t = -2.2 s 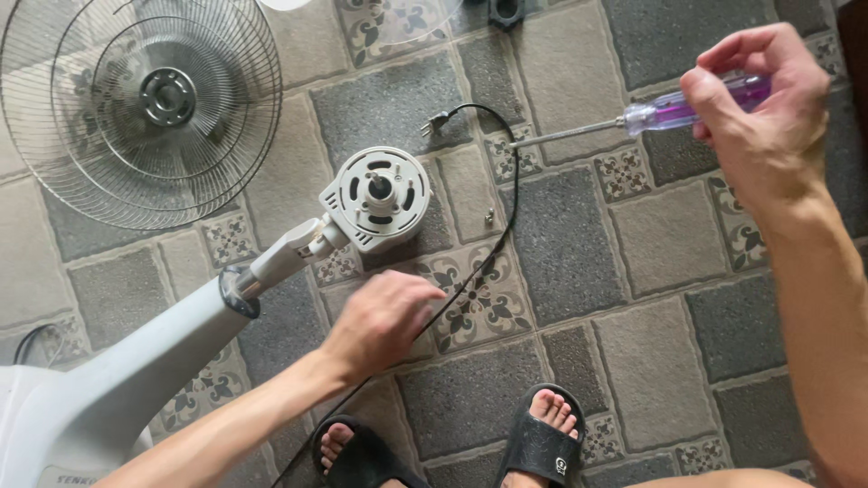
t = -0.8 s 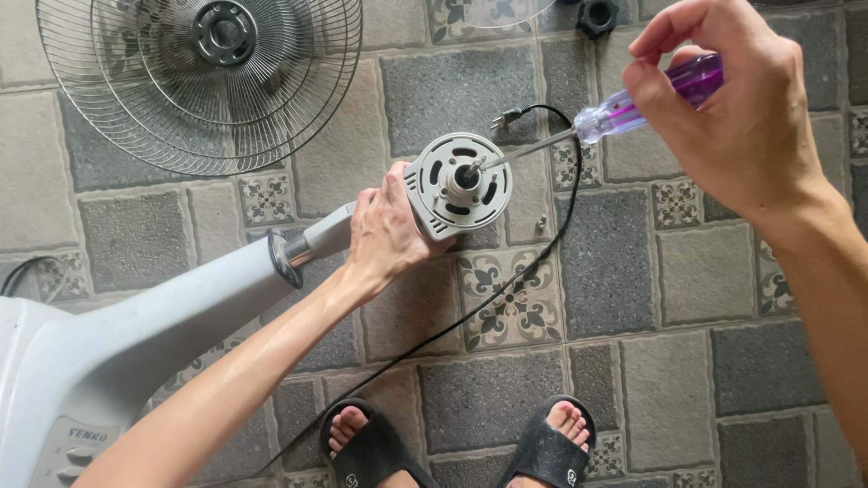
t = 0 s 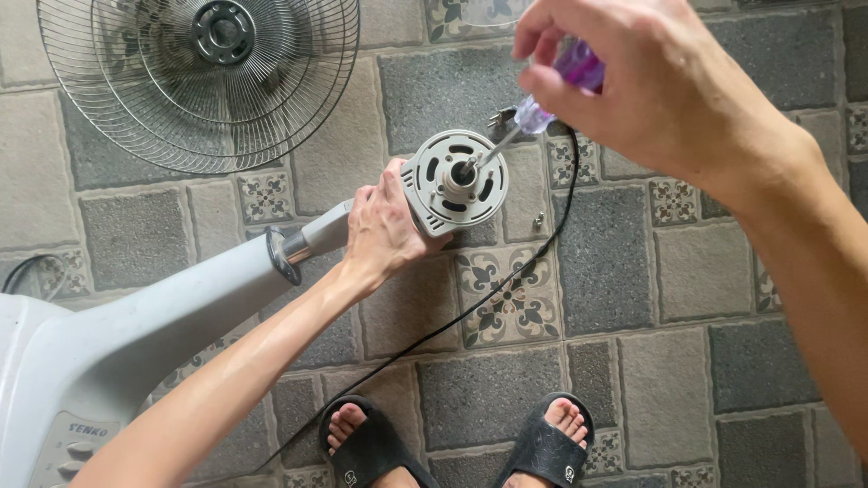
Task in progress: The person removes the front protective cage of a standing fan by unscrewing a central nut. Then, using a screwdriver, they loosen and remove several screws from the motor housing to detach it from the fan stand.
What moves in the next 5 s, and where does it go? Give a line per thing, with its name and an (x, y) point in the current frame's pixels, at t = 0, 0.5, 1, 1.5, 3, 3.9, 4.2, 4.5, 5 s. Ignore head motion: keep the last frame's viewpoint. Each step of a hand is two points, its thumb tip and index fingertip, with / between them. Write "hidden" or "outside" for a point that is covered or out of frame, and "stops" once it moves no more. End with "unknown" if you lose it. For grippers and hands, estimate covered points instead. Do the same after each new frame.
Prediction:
purple-handled screwdriver: (532, 117) (528, 112) (522, 108) (518, 97) (526, 105) (527, 117) (531, 117) (541, 95) (537, 113)
left hand: (429, 229)/(402, 161) (424, 227)/(400, 160) (442, 230)/(400, 162) (446, 231)/(397, 158) (448, 230)/(398, 158) (446, 231)/(400, 157) (460, 238)/(408, 127) (454, 237)/(406, 138) (456, 229)/(409, 138)
right hand: (527, 71)/(541, 50) (523, 67)/(544, 41) (519, 22)/(521, 12) (505, 17)/(505, 6) (542, 57)/outside (516, 71)/outside (524, 53)/(508, 3) (523, 66)/(512, 13) (535, 36)/(533, 12)

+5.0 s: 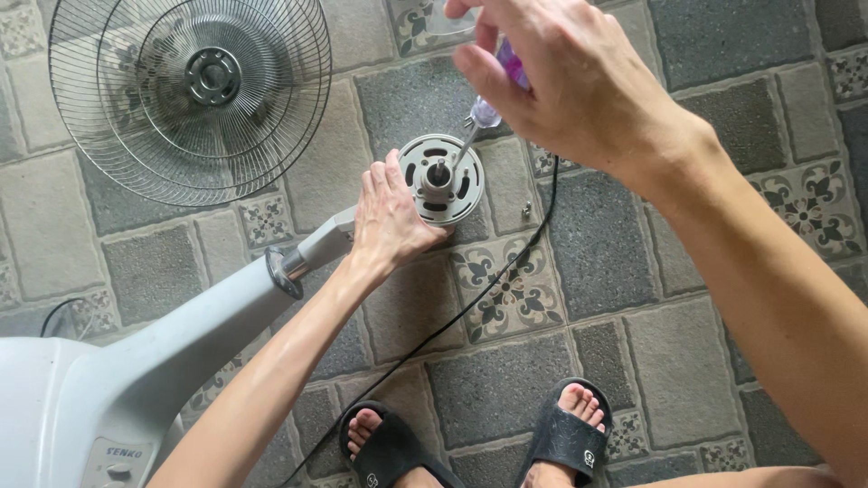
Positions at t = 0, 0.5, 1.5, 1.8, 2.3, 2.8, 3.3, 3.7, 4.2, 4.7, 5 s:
right hand: (470, 42)/(465, 20) (492, 92)/(454, 37) (494, 87)/(478, 37) (507, 97)/(480, 41) (497, 97)/(480, 39) (504, 88)/(476, 34) (499, 82)/(469, 38) (493, 88)/(462, 36) (491, 95)/(462, 31) (476, 99)/(460, 43) (466, 103)/(454, 44)

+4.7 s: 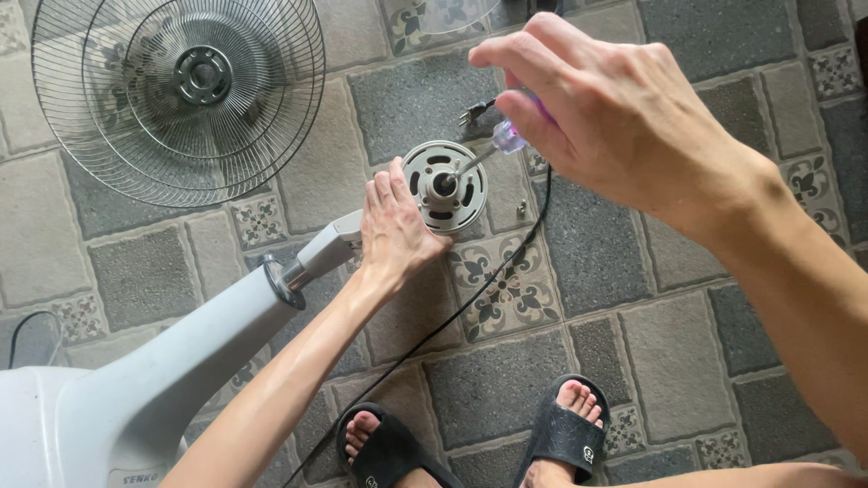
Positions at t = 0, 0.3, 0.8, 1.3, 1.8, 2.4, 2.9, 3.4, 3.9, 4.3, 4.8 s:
purple-handled screwdriver: (507, 137) (503, 137) (504, 129) (507, 131) (516, 133) (529, 128) (521, 126) (535, 130) (698, 148) (688, 181) (687, 192)
left hand: (442, 238)/(392, 156) (442, 238)/(390, 155) (444, 239)/(388, 154) (445, 239)/(389, 155) (443, 239)/(388, 156) (447, 239)/(388, 154) (446, 240)/(387, 155) (441, 239)/(382, 153) (480, 277)/(473, 245) (509, 230)/(518, 226) (512, 224)/(510, 218)
right hand: (500, 112)/(486, 57) (491, 116)/(480, 57) (507, 108)/(470, 47) (491, 105)/(482, 46) (512, 115)/(482, 57) (513, 117)/(491, 71) (505, 104)/(486, 62) (529, 81)/(518, 55) (739, 100)/(723, 83) (728, 155)/(721, 144) (729, 173)/(724, 167)

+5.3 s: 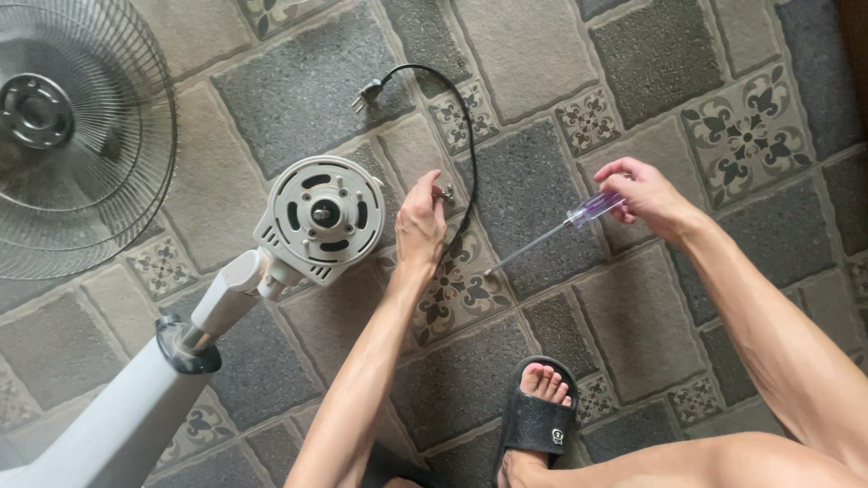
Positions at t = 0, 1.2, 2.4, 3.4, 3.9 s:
purple-handled screwdriver: (570, 221) (544, 225) stops
left hand: (437, 199)/(437, 173) (328, 143)/(317, 162) (329, 127)/(324, 161) (346, 105)/(332, 135) (358, 104)/(342, 133)
right hand: (604, 186)/(599, 181) (400, 138)/(412, 159) (416, 143)/(411, 163) (385, 235)/(400, 240) (350, 241)/(365, 237)

